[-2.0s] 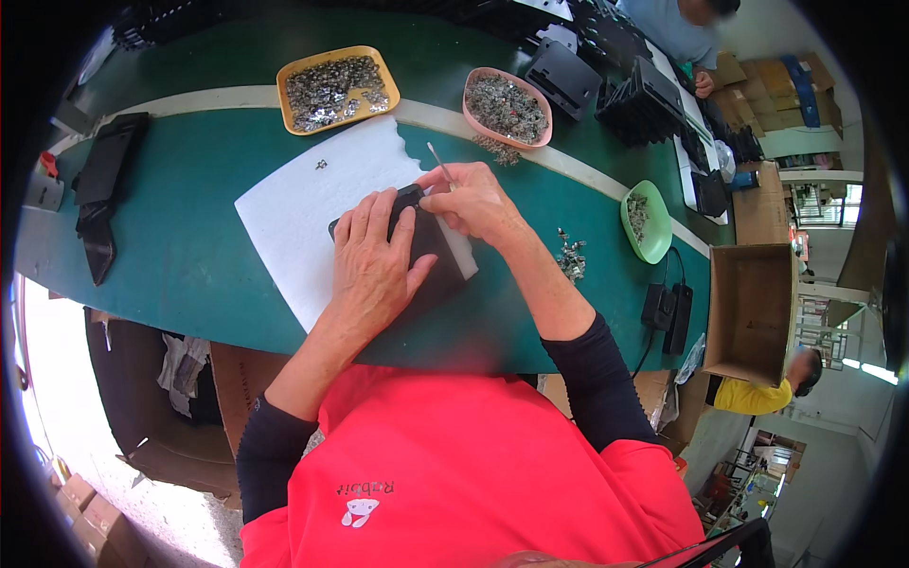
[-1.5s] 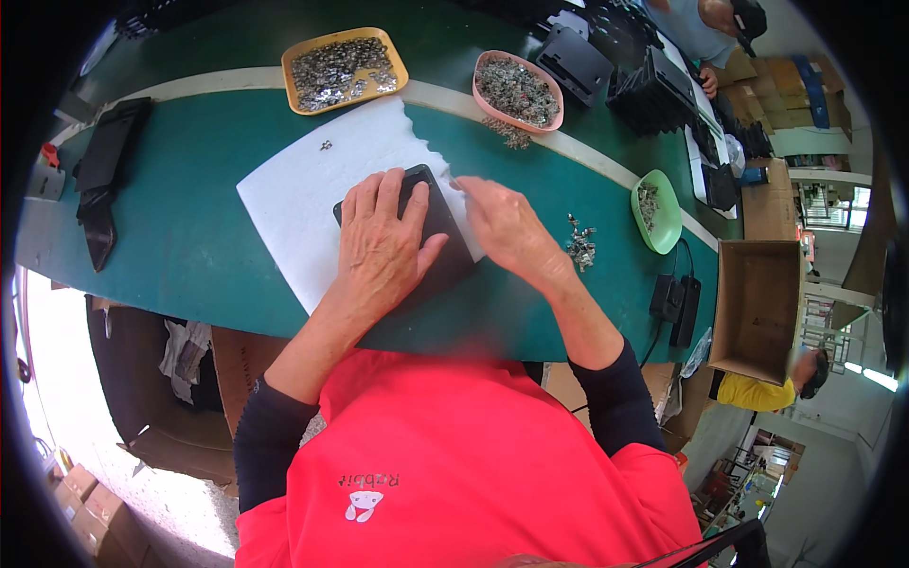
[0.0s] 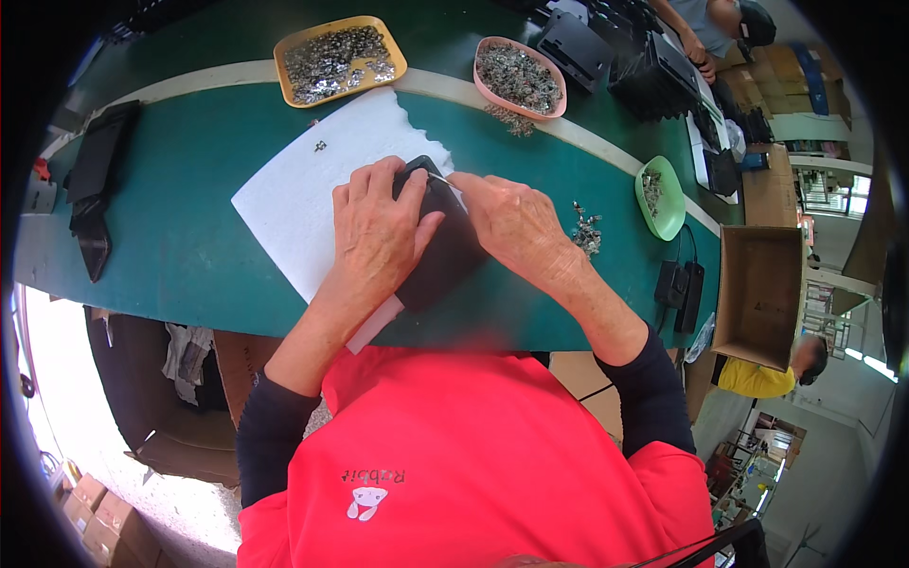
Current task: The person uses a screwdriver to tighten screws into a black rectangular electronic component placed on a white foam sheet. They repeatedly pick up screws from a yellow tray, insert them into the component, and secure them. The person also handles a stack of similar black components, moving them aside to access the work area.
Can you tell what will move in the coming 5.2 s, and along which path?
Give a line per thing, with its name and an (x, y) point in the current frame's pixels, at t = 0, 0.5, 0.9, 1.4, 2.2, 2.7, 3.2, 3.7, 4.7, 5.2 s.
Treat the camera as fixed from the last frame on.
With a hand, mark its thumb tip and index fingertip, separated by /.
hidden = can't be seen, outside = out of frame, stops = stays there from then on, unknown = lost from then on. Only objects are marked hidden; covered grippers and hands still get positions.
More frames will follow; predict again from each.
white foam sheet: (352, 210) (360, 227) stops
right hand: (474, 202)/(460, 174) (483, 226)/(458, 188) (478, 232)/(458, 189) (469, 217)/(458, 195) (480, 228)/(464, 194) (466, 225)/(448, 184) (468, 215)/(446, 182) (451, 204)/(452, 199) (478, 215)/(454, 186) (466, 219)/(449, 185)

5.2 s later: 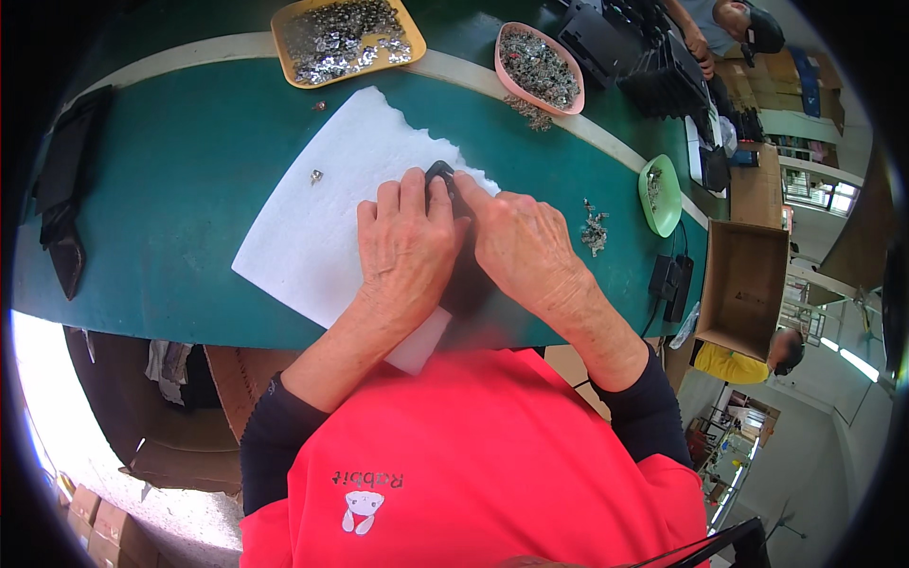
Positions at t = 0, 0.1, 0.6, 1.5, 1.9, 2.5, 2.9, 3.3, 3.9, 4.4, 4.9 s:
white foam sheet: (371, 222) (371, 222) (371, 222) (371, 222) (370, 224) (397, 203) stops
small yellow-handled screwdriver: (470, 186) (470, 186) (473, 185) (486, 198) (491, 203) (476, 221) (521, 180) (541, 139) (545, 145) (524, 136) (529, 149)
small metal spring contact: hidden hidden hidden hidden hidden hidden hidden hidden hidden (506, 131) (508, 152)
left hand: (448, 227)/(436, 181) (449, 227)/(437, 181) (453, 218)/(436, 175) (450, 219)/(435, 177) (445, 209)/(431, 176) (362, 141)/(366, 119) (355, 123)/(362, 106) (361, 129)/(373, 110) (354, 136)/(360, 130) (360, 140)/(362, 131) (360, 150)/(358, 147)
right hand: (485, 217)/(467, 180) (486, 215)/(466, 180) (497, 204)/(476, 179) (494, 206)/(470, 181) (481, 210)/(480, 185) (465, 234)/(475, 231) (514, 195)/(503, 205) (534, 136)/(534, 131) (534, 146)/(530, 138) (512, 135)/(510, 126) (518, 154)/(524, 153)

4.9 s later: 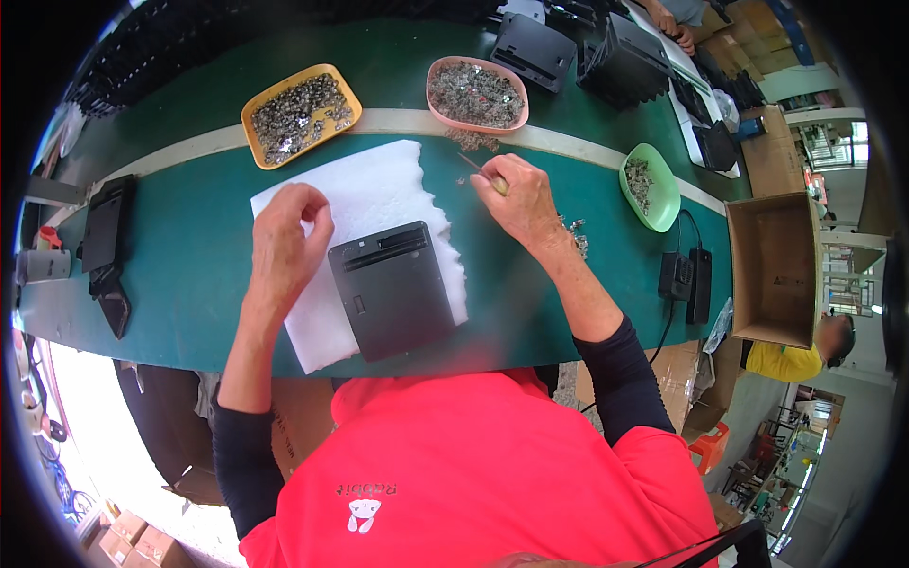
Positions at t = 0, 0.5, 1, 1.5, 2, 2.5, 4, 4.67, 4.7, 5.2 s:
small yellow-handled screwdriver: (486, 175) (479, 190) (455, 204) (436, 243) (435, 247) (434, 248) (448, 227) (452, 224) (451, 224) (406, 246)
left hand: (322, 211)/(320, 208) (341, 253)/(340, 257) (331, 270)/(327, 272) (329, 264)/(326, 265) (333, 269)/(327, 271) (330, 267)/(332, 270) (333, 257)/(326, 262) (343, 292)/(338, 263) (344, 293)/(339, 263) (354, 295)/(351, 257)
right hand: (475, 182)/(484, 180) (457, 207)/(452, 203) (436, 222)/(437, 216) (429, 251)/(433, 244) (426, 255)/(431, 246) (426, 257)/(431, 248) (429, 247)/(433, 242) (432, 246)/(433, 239) (432, 247)/(433, 238) (404, 256)/(400, 248)

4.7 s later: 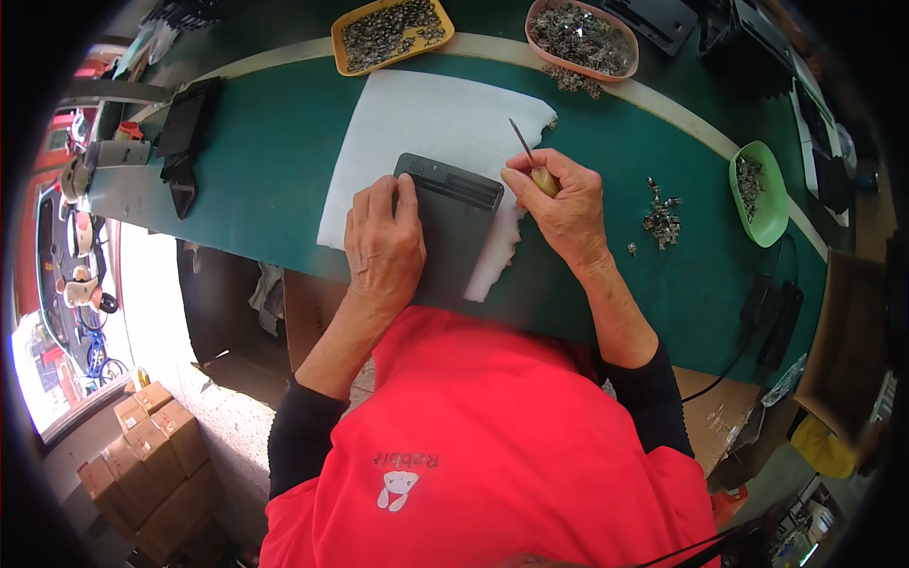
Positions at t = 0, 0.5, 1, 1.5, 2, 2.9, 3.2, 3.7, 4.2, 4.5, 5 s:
small yellow-handled screwdriver: (533, 160) (478, 171) (475, 178) (470, 190) (479, 179) (484, 183) (510, 177) (510, 197) (509, 199) (501, 197) (498, 200)
left hand: (405, 209)/(406, 177) (416, 213)/(418, 172) (427, 212)/(424, 174) (432, 207)/(425, 177) unknown
right hand: (507, 179)/(510, 171) (474, 181)/(470, 172) (477, 179)/(474, 176) (482, 187)/(474, 182) (480, 183)/(471, 171) (486, 187)/(487, 181) (519, 188)/(511, 172) (524, 203)/(517, 192) (513, 205)/(514, 196) stops

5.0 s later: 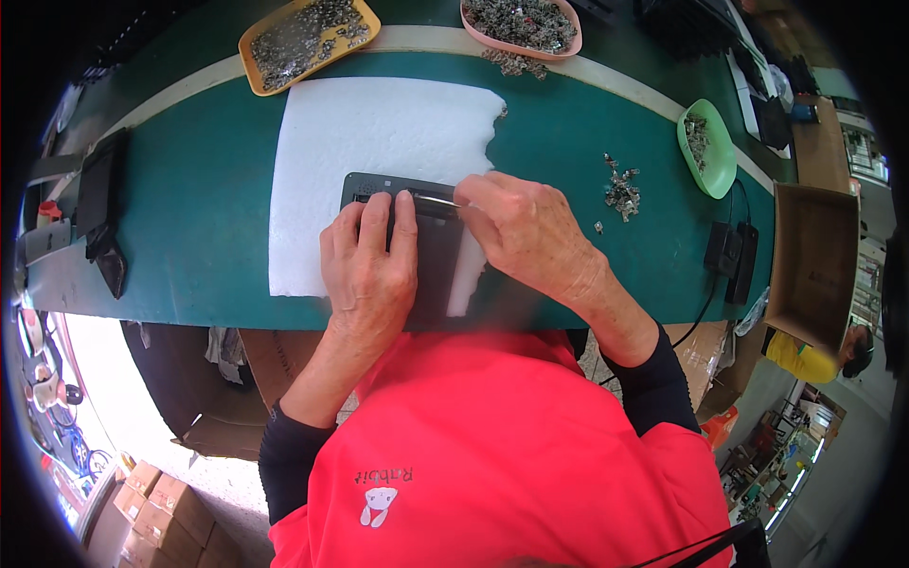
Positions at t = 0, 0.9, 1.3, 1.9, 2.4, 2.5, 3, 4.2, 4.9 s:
small yellow-handled screwdriver: (457, 206) (450, 206) (441, 209) (451, 203) (459, 199) (450, 194) (439, 193) stops
right hand: (470, 208)/(471, 203) (463, 210)/(470, 209) (460, 216)/(459, 211) (447, 217)/(444, 203) (479, 207)/(467, 195) (477, 206)/(458, 191) (464, 209)/(441, 187) (466, 215)/(440, 186) (471, 213)/(446, 183)

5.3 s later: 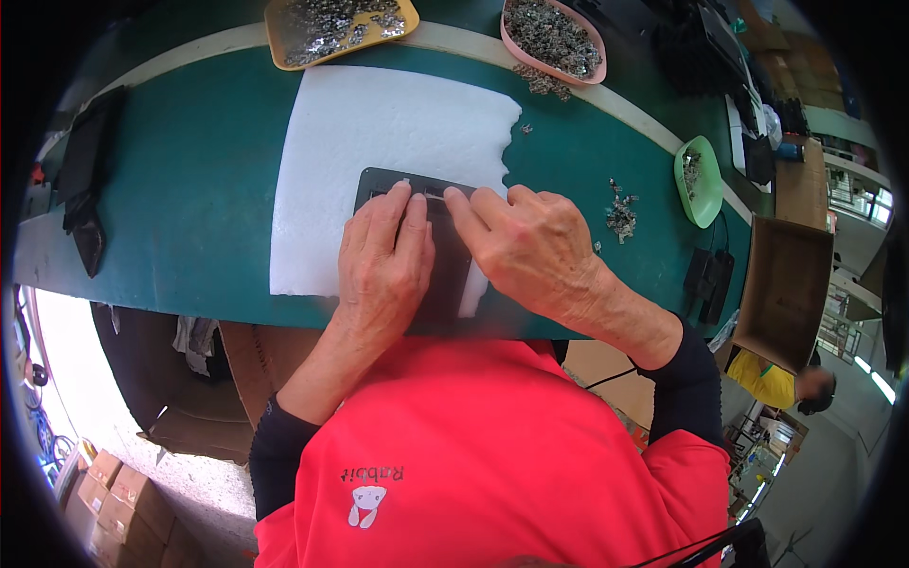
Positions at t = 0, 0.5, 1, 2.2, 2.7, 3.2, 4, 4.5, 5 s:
small yellow-handled screwdriver: (452, 200) (450, 199) (451, 203) hidden (477, 175) (451, 193) (416, 197) (449, 169) (478, 146)
right hand: (485, 228)/(463, 192) (477, 225)/(459, 192) (486, 226)/(452, 189) (465, 232)/(445, 198) (498, 201)/(489, 182) (490, 204)/(463, 182) (450, 216)/(405, 185) (419, 229)/(403, 218) (482, 157)/(462, 142)

